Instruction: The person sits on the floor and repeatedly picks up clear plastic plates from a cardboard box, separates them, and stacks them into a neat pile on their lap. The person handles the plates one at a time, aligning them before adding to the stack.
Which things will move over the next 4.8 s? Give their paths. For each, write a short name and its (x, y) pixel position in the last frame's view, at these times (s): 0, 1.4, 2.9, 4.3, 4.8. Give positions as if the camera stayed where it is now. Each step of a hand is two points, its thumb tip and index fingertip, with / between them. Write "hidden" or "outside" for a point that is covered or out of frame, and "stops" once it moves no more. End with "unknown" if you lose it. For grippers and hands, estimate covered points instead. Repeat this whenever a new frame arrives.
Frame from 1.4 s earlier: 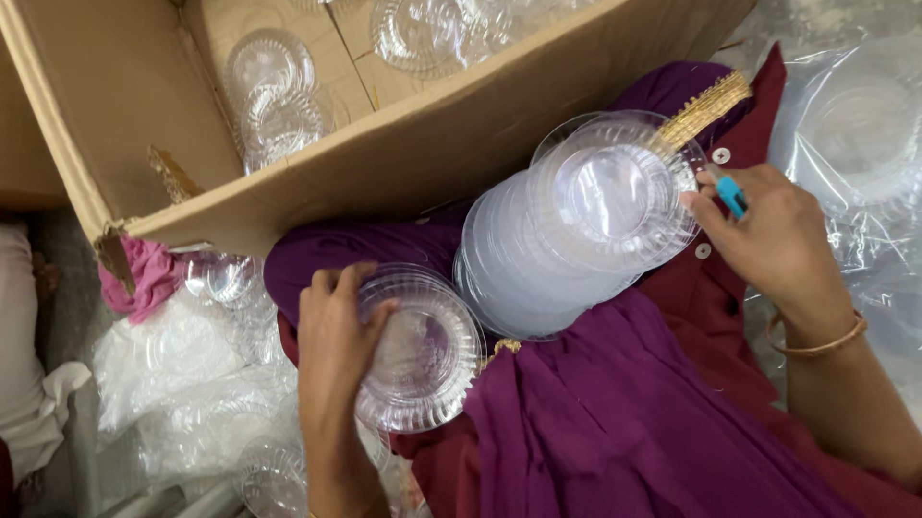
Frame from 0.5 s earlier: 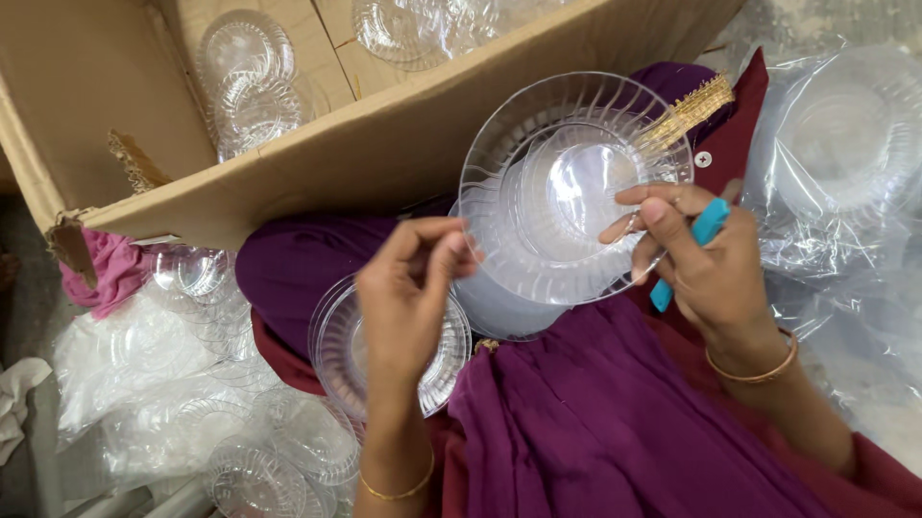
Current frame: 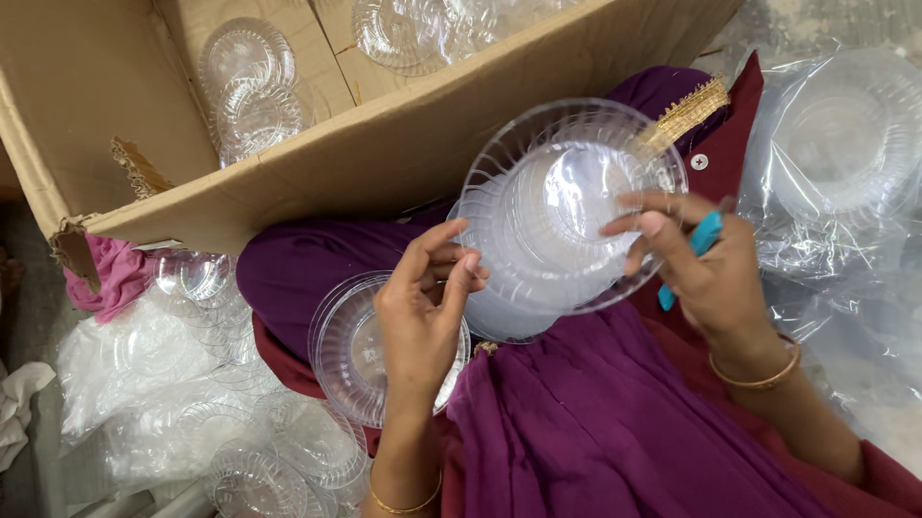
blue utility knife: (699, 245) (656, 324) (668, 371) (651, 322) (703, 292)
clear plastic plate: (573, 206) (555, 418) (542, 428) (560, 424) (563, 366)
left hand: (472, 258)/(461, 226) (569, 309)/(571, 324) (546, 317)/(557, 331) (588, 316)/(591, 326) (538, 280)/(558, 241)
right hand: (652, 216)/(629, 202) (731, 464)/(654, 347) (709, 491)/(654, 368) (736, 447)/(643, 333) (642, 298)/(625, 292)

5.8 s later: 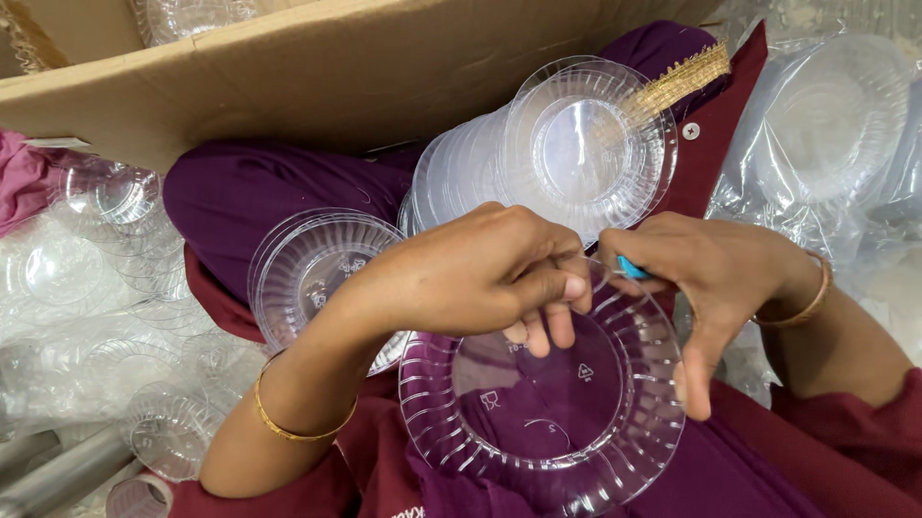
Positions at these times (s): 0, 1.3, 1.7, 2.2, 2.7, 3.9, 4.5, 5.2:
blue utility knife: (630, 268) (637, 295) (646, 315) (655, 352) (640, 323) (744, 227) (722, 156) (713, 181)
clear plastic plate: (542, 386) (536, 397) (529, 400) (516, 403) (518, 399) (597, 233) (615, 124) (615, 124)
clear plastic plate: (334, 292) (334, 292) (334, 292) (334, 292) (334, 292) (334, 292) (313, 170) (567, 137)
left hand: (575, 278)/(570, 303) (573, 301)/(565, 325) (551, 301)/(553, 326) (533, 293)/(546, 324) (534, 299)/(547, 323) (416, 203)/(397, 150) (212, 143)/(226, 125) (430, 173)/(429, 109)
right hand: (721, 413)/(644, 290) (707, 432)/(644, 312) (695, 437)/(636, 313) (680, 446)/(642, 346) (680, 464)/(632, 323) (679, 207)/(667, 203) (656, 154)/(688, 127) (660, 148)/(628, 161)

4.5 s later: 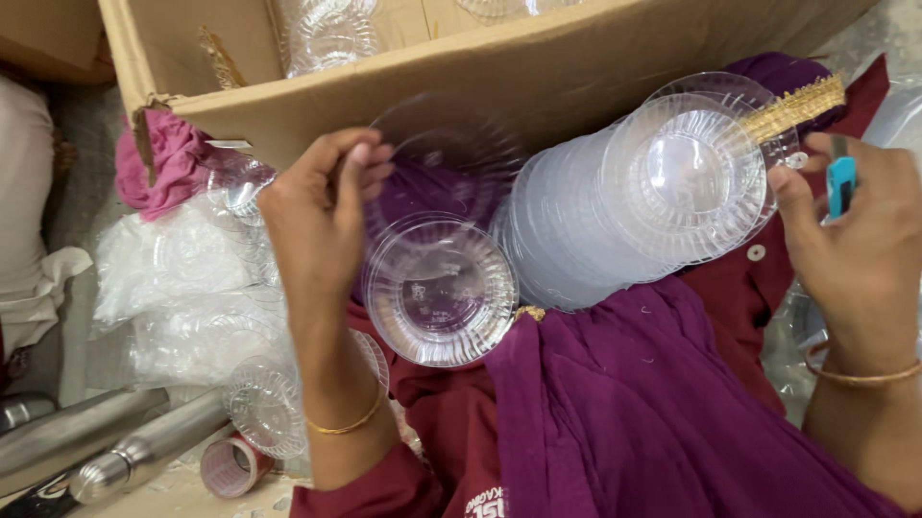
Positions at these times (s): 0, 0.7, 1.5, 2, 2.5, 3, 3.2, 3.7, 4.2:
blue utility knife: (840, 184) (830, 207) (875, 211) (798, 223) (837, 213) (886, 217) (886, 204) (808, 236) (815, 221)
clear plastic plate: (441, 176) (675, 159) (694, 176) (694, 176) hidden hidden hidden hidden hidden
clear plastic plate: (439, 291) (439, 291) (445, 289) (489, 222) (695, 183) (742, 157) (734, 162) (643, 155) (670, 171)
left hand: (369, 148)/(380, 133) (552, 182)/(554, 127) (423, 233)/(395, 199) (426, 188)/(436, 167) (580, 213)/(578, 139) (604, 219)/(597, 148) (626, 222)/(628, 161) (643, 216)/(657, 177) (662, 220)/(686, 192)
right hand: (767, 179)/(802, 155) (774, 173)/(736, 185) (817, 189)/(819, 186) (730, 210)/(718, 188) (775, 173)/(745, 185) (833, 162)/(796, 169) (823, 158)/(786, 168) (784, 243)/(763, 226) (736, 308)/(785, 240)

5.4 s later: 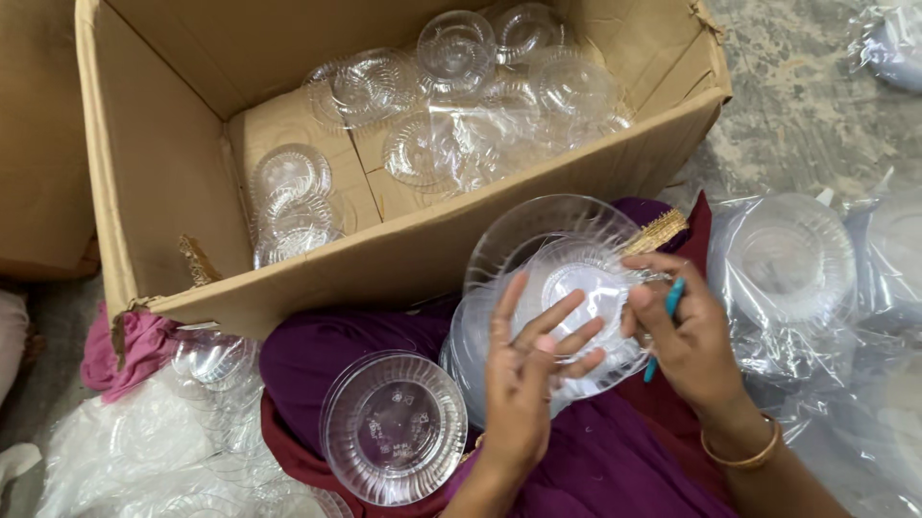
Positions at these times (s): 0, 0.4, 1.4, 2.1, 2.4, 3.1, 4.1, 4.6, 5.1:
blue utility knife: (671, 304) (673, 325) (643, 317) (617, 331) (654, 302) (638, 307) (622, 313) (608, 319) (625, 314)
clear plastic plate: (562, 295) (536, 289) (539, 276) (530, 260) (545, 258) (540, 261) (521, 272) (510, 269) (527, 277)
left hand: (541, 332)/(509, 268) (506, 324)/(491, 277) (528, 318)/(500, 269) (534, 305)/(499, 264) (527, 312)/(517, 273) (544, 329)/(515, 281) (539, 319)/(519, 272) (538, 315)/(517, 272) (529, 319)/(538, 286)
right hand: (648, 290)/(636, 263) (634, 389)/(650, 332) (597, 378)/(628, 309) (587, 358)/(613, 338) (627, 333)/(647, 312) (594, 357)/(629, 308) (574, 374)/(605, 303) (574, 358)/(604, 306) (578, 368)/(614, 316)

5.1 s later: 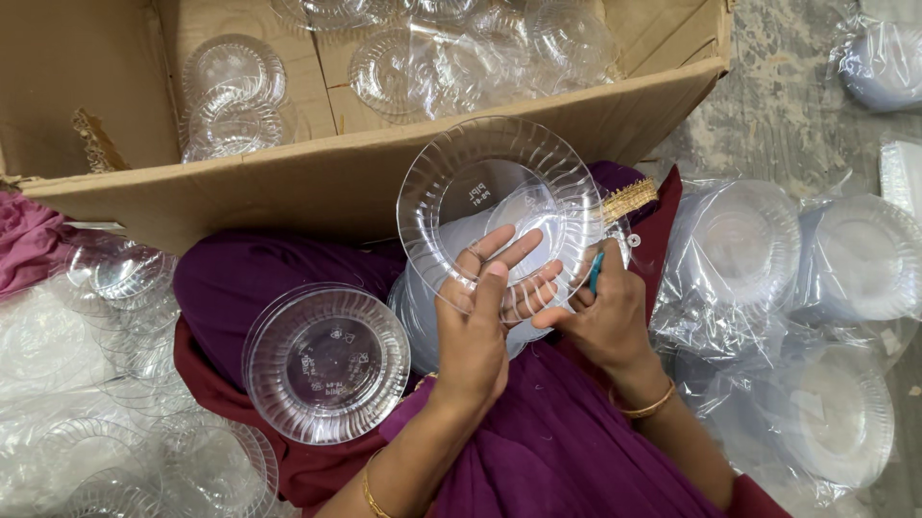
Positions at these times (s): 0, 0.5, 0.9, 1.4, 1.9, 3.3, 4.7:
blue utility knife: (595, 272) (594, 268) (594, 269) (580, 345) (648, 286) (604, 319) (598, 360)
clear plastic plate: (500, 219) (500, 221) (499, 213) (458, 198) (535, 224) (489, 358) (531, 440)
left hand: (497, 263)/(511, 230) (495, 262)/(510, 231) (496, 257)/(506, 223) (468, 249)/(475, 206) (523, 296)/(519, 231) (428, 286)/(439, 256) (561, 358)/(567, 384)
right hand: (540, 321)/(581, 275) (542, 315)/(582, 257) (546, 309)/(581, 274) (567, 376)/(570, 333) (616, 262)/(616, 243) (614, 306)/(580, 279) (668, 475)/(576, 373)

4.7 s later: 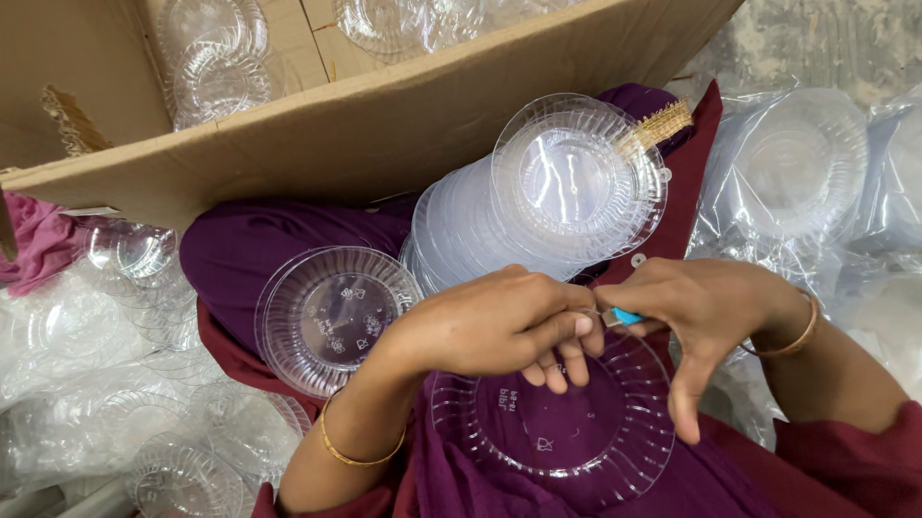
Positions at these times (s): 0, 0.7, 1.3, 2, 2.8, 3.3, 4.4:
blue utility knife: (624, 317) (628, 339) (624, 386) (677, 273) (630, 317) (623, 310) (615, 301)
clear plastic plate: (552, 406) (537, 421) (507, 414) (561, 345) (515, 385) (507, 386) (538, 421)
left hand: (581, 321)/(589, 347) (563, 334)/(568, 358) (514, 321)/(541, 332) (490, 298)/(525, 225) (474, 292)/(517, 256) (466, 305)/(510, 269) (533, 316)/(562, 320)
right hand: (702, 436)/(600, 331) (684, 450)/(633, 340) (632, 416)/(629, 376) (637, 270)/(619, 258) (578, 330)/(546, 258) (566, 315)/(542, 267) (707, 431)/(613, 326)

